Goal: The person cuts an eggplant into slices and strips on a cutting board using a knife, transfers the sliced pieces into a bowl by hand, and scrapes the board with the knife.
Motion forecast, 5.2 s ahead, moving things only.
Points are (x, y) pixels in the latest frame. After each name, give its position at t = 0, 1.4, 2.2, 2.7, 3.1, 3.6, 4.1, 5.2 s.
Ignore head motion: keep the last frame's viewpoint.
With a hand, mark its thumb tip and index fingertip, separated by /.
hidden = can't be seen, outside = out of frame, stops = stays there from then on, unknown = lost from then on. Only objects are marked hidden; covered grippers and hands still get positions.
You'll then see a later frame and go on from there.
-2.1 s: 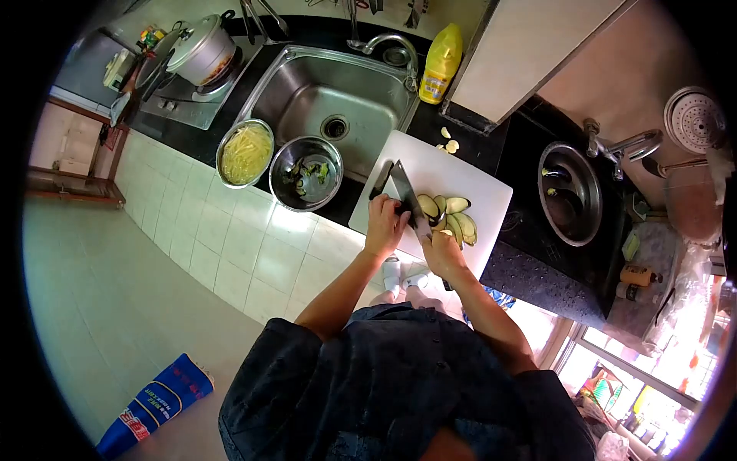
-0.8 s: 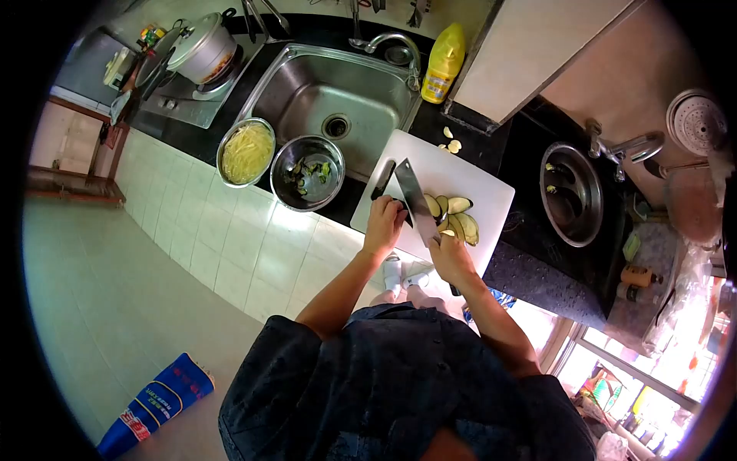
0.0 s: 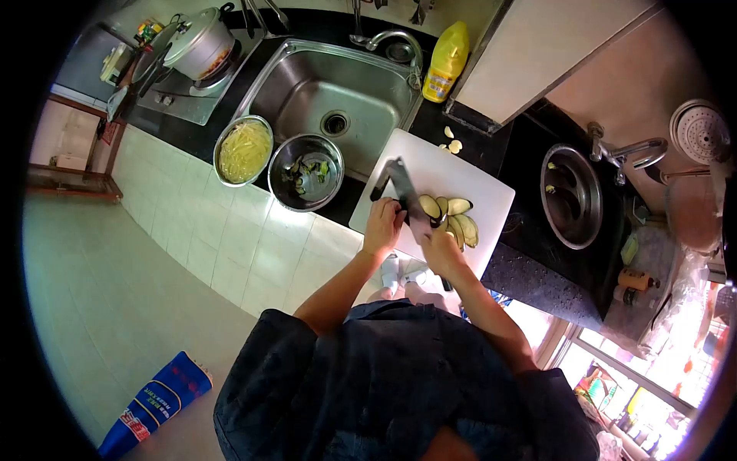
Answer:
steel cleaver with dark handle: (415, 213) (407, 208) (412, 210) (402, 201) (411, 216) (405, 213) (438, 204) (469, 234)
sliced purple eggplant: (403, 213) (398, 211) (396, 211) (392, 209) (392, 209) (392, 210) (415, 214) (425, 216)
left hand: (403, 216)/(399, 210) (399, 211)/(396, 206) (397, 210)/(394, 207) (394, 209)/(392, 206) (394, 211)/(390, 207) (393, 210)/(390, 206) (399, 210)/(395, 202) (419, 194)/(413, 185)
right hand: (422, 238)/(428, 247) (415, 233)/(425, 239) (421, 238)/(430, 248) (408, 227)/(416, 237) (424, 246)/(433, 253) (414, 234)/(421, 239) (446, 232)/(452, 235) (474, 266)/(477, 269)

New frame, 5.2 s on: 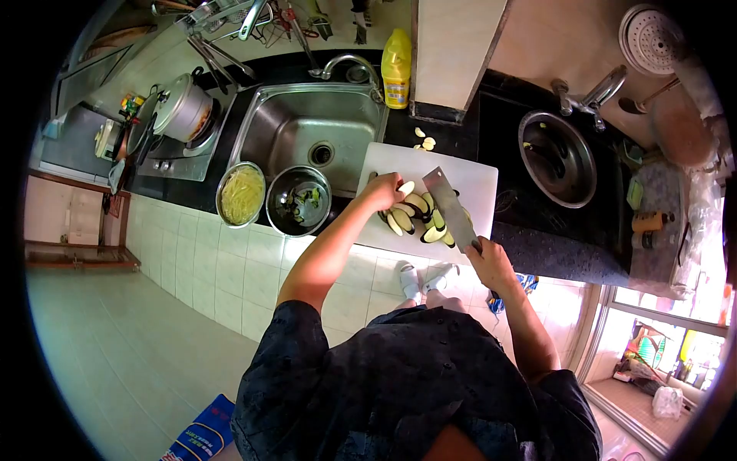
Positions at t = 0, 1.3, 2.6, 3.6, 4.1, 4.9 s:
steel cleaver with dark handle: (456, 218) (470, 231) (469, 239) (461, 241) (490, 230) (484, 243)
left hand: (405, 196)/(399, 189) (387, 218)/(389, 208) (381, 209)/(385, 204) (401, 201)/(398, 197) (437, 236)/(437, 229) (416, 204)/(424, 198)
right hand: (469, 246)/(474, 250) (482, 260)/(486, 266) (483, 268)/(486, 274) (492, 266)/(497, 254) (507, 264)/(511, 261) (497, 274)/(501, 274)

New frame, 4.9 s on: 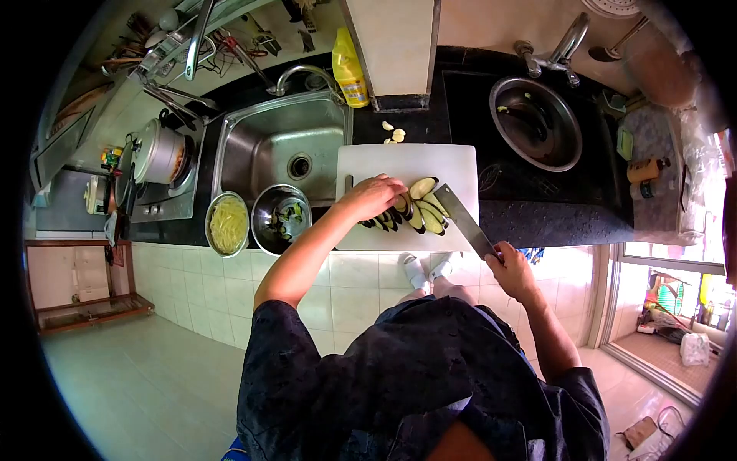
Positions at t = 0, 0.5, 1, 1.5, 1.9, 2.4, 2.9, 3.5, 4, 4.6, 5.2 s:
steel cleaver with dark handle: (470, 227) (476, 226) (475, 234) (470, 238) (490, 226) (466, 242) (457, 240) (478, 222) (472, 225) (469, 213) (418, 231)
left hand: (395, 200)/(403, 192) (421, 231)/(439, 195) (424, 188)/(421, 180) (432, 198)/(436, 199) (430, 233)/(441, 192) (401, 200)/(404, 180) (401, 205)/(402, 194) (405, 231)/(404, 196) (429, 222)/(423, 185) (368, 232)/(359, 209) (375, 224)/(366, 203)
right hand: (489, 256)/(494, 255) (494, 256)/(499, 256) (495, 262)/(501, 263) (493, 263)/(498, 266) (505, 254)/(511, 254) (495, 267)/(499, 266) (483, 265)/(488, 264) (498, 252)/(504, 250) (490, 253)/(496, 251) (489, 246)/(495, 244) (442, 249)/(448, 245)

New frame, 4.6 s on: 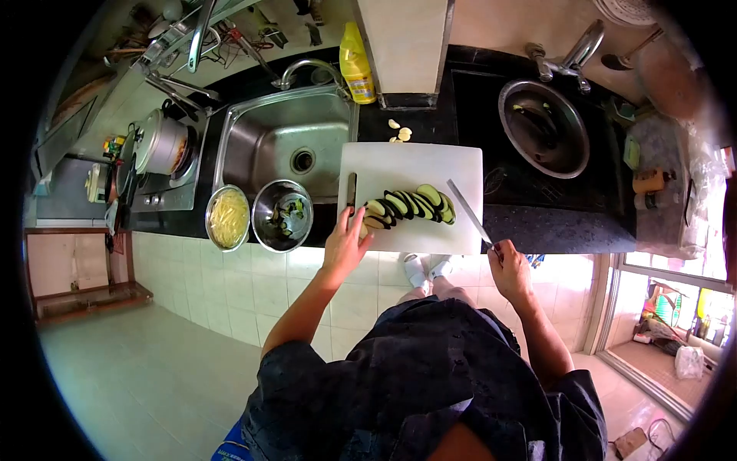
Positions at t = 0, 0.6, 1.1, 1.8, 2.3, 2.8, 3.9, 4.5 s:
steel cleaver with dark handle: (473, 218) (421, 234) (435, 235) (433, 237) (423, 239) (422, 243) (423, 237) (454, 215)
left hand: (370, 233)/(362, 209) (377, 224)/(369, 202) (375, 210)/(377, 201) (374, 200)/(382, 194) (361, 215)/(360, 208) (369, 211)/(367, 206) (369, 226)/(368, 216) (379, 228)/(369, 210)
right hand: (492, 252)/(497, 251) (444, 253)/(450, 249) (459, 260)/(464, 257) (458, 263)/(464, 261) (449, 264)/(454, 261) (449, 267)/(454, 263) (451, 260)/(455, 256) (479, 245)/(484, 244)

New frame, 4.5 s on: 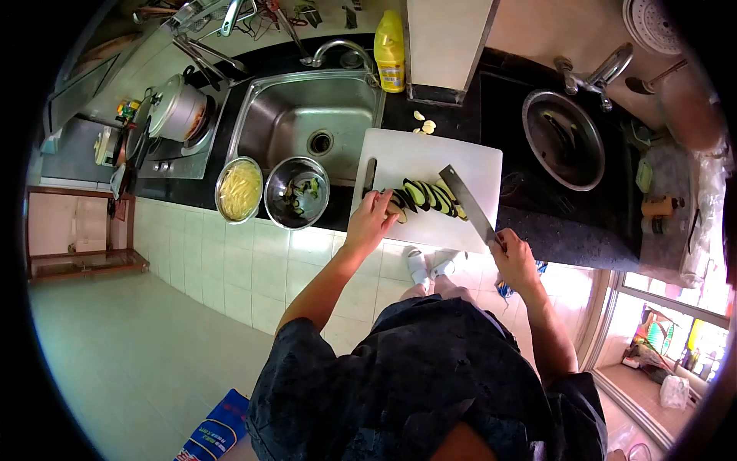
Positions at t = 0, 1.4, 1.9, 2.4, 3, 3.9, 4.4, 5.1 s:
steel cleaver with dark handle: (472, 211) (482, 215) (472, 210) (471, 207) (465, 202) (464, 199) (459, 194) (458, 190)
left hand: (395, 216)/(387, 196) (454, 211)/(453, 187) (456, 206)/(459, 196) (455, 206)/(458, 196) (457, 204)/(458, 197) (456, 203)/(456, 197) (456, 210)/(456, 202) (456, 203)/(453, 197)
right hand: (493, 243)/(498, 243) (500, 243)/(507, 243) (496, 246)/(500, 244) (494, 240)/(495, 241) (487, 233)/(491, 238) (482, 227)/(487, 234) (478, 224)/(483, 232) (473, 220)/(479, 225)

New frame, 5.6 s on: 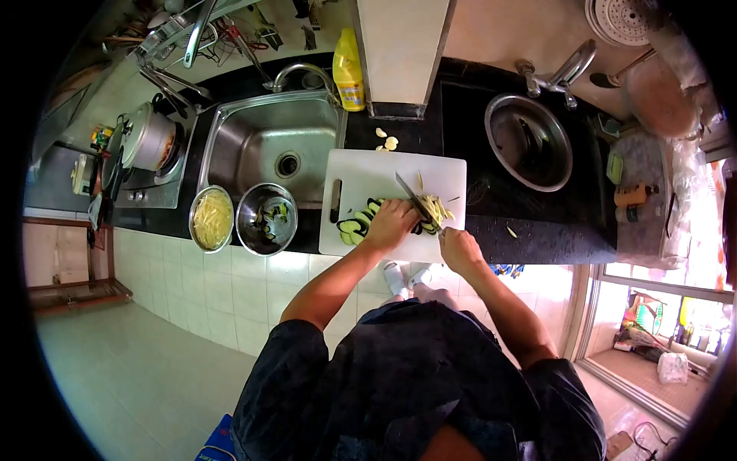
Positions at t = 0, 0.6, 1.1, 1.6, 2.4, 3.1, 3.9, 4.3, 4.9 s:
steel cleaver with dark handle: (421, 205) (419, 205) (416, 204) (412, 205) (413, 203) (404, 198) (400, 206) stops
sliced purple eggplant: (387, 218) (386, 218) (381, 218) (379, 219) (379, 219) (380, 219) (375, 220) stops
left hand: (418, 219)/(417, 211) (416, 223)/(417, 214) (407, 221)/(409, 212) (408, 224)/(409, 213) (407, 221)/(405, 212) (406, 221)/(403, 212) (394, 220)/(394, 213) stops
right hand: (441, 235)/(447, 241) (436, 234)/(442, 240) (438, 237)/(444, 242) (434, 233)/(439, 240) (431, 231)/(438, 239) (419, 225)/(427, 228) (420, 237)/(426, 242) (416, 234)/(423, 237) (413, 233)/(419, 238)

